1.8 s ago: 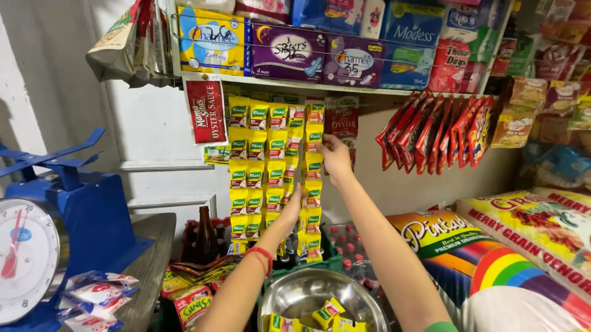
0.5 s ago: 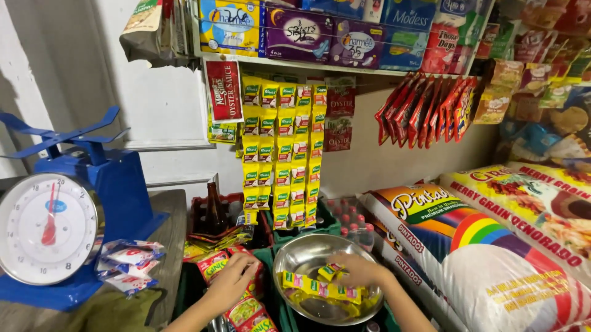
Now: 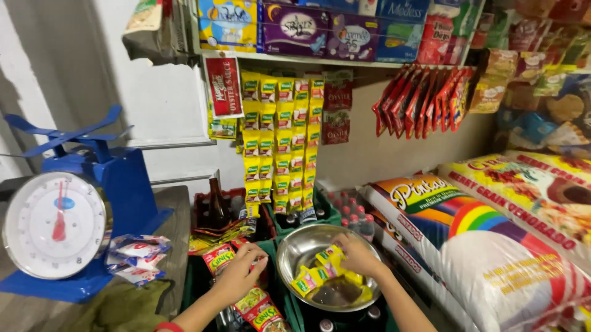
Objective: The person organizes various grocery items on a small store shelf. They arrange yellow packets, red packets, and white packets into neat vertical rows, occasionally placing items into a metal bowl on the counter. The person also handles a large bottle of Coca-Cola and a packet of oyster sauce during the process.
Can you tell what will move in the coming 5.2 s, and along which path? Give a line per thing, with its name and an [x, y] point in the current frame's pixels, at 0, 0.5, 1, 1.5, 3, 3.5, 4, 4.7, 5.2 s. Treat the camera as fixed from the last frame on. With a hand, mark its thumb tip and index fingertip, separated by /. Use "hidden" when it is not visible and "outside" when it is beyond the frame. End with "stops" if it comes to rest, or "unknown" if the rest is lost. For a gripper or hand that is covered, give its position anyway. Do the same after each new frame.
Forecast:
long yellow Knorr cube strip: [319, 274] [330, 270] [348, 259] [341, 232] [346, 173] [357, 147] [352, 109] [339, 124] [342, 119]
left hand: [266, 258]/[269, 259] [266, 258]/[268, 258] [302, 274]/[310, 252] [321, 212]/[327, 204] [330, 152]/[341, 126] [345, 120]/[354, 101] [346, 81]/[336, 72] [334, 84]/[340, 64] [341, 115]/[327, 113]
right hand: [346, 263]/[332, 244] [332, 234]/[329, 232] [343, 225]/[339, 219] [328, 234]/[327, 225] [335, 223]/[335, 217] [344, 208]/[343, 204] [332, 205]/[332, 204] stops

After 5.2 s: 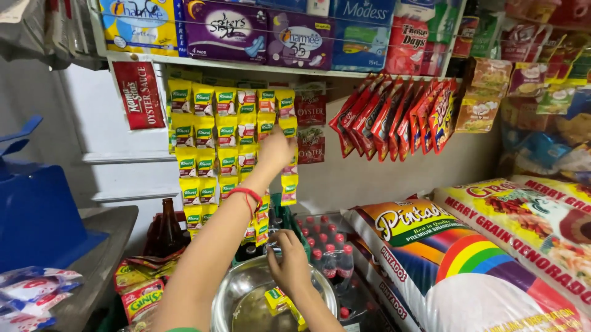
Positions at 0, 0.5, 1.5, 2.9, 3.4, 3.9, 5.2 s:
long yellow Knorr cube strip: [288, 143] [291, 127] [247, 136] stops
short yellow Knorr cube strip: [291, 309] [291, 309] [291, 309] [236, 301] [236, 294] [233, 294] [187, 276]
single yellow Knorr cube packet: [275, 299] [275, 299] [275, 299] [256, 316] [253, 315] [259, 311] outside
left hand: [294, 137]/[281, 134] [290, 85]/[292, 96] [229, 266]/[231, 266] [217, 309]/[234, 300] [211, 297]/[230, 293] [221, 305]/[214, 314] [184, 267]/[182, 281]
right hand: [270, 247]/[270, 241] [270, 248]/[270, 241] [285, 289]/[287, 283] [245, 279]/[233, 285] [233, 292]/[241, 295] [244, 285]/[243, 287] [216, 240]/[216, 229]

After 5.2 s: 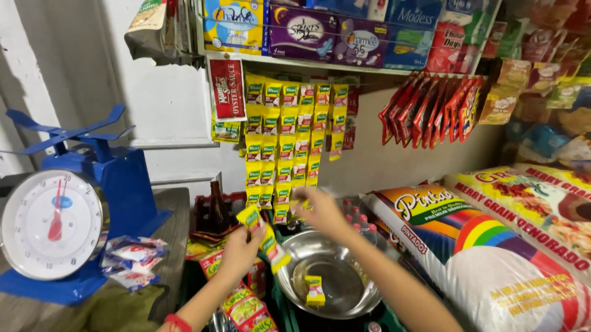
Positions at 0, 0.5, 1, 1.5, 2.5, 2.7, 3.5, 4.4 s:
short yellow Knorr cube strip: [264, 238] [255, 245] [310, 91] [305, 97] stops
left hand: [263, 230]/[262, 241] [258, 238]/[245, 255] [270, 252]/[278, 265] [275, 256]/[279, 267] [266, 278]/[272, 262] [255, 270]/[250, 247] [244, 275]/[222, 254] [238, 284]/[221, 265]
right hand: [293, 207]/[290, 198] [261, 249]/[265, 243] [316, 93]/[312, 85] [308, 89]/[305, 81] [303, 134]/[302, 125] [320, 187]/[320, 181] [338, 228]/[337, 220] [331, 230]/[330, 223]

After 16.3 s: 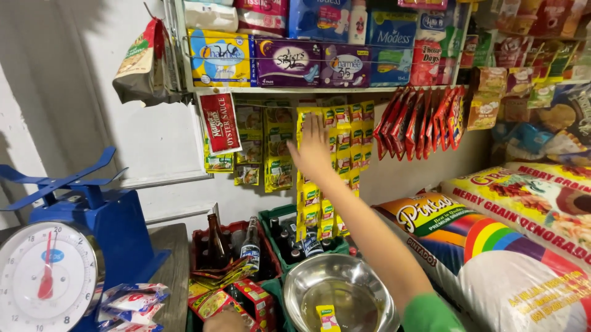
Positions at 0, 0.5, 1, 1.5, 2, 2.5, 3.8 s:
flat yellow seasoning sachets: hidden hidden [216, 281] [215, 278] [329, 260] [334, 290] [343, 303]
red Ginisa sachet strip: [222, 309] [222, 309] [222, 309] [222, 309] [222, 309] [222, 309] [255, 292]
right hand: [289, 145]/[309, 119] [325, 258]/[334, 234] [349, 256]/[352, 242] [372, 248]/[374, 238] [371, 246]/[375, 241] [334, 275]/[337, 253] [333, 265]/[332, 256]

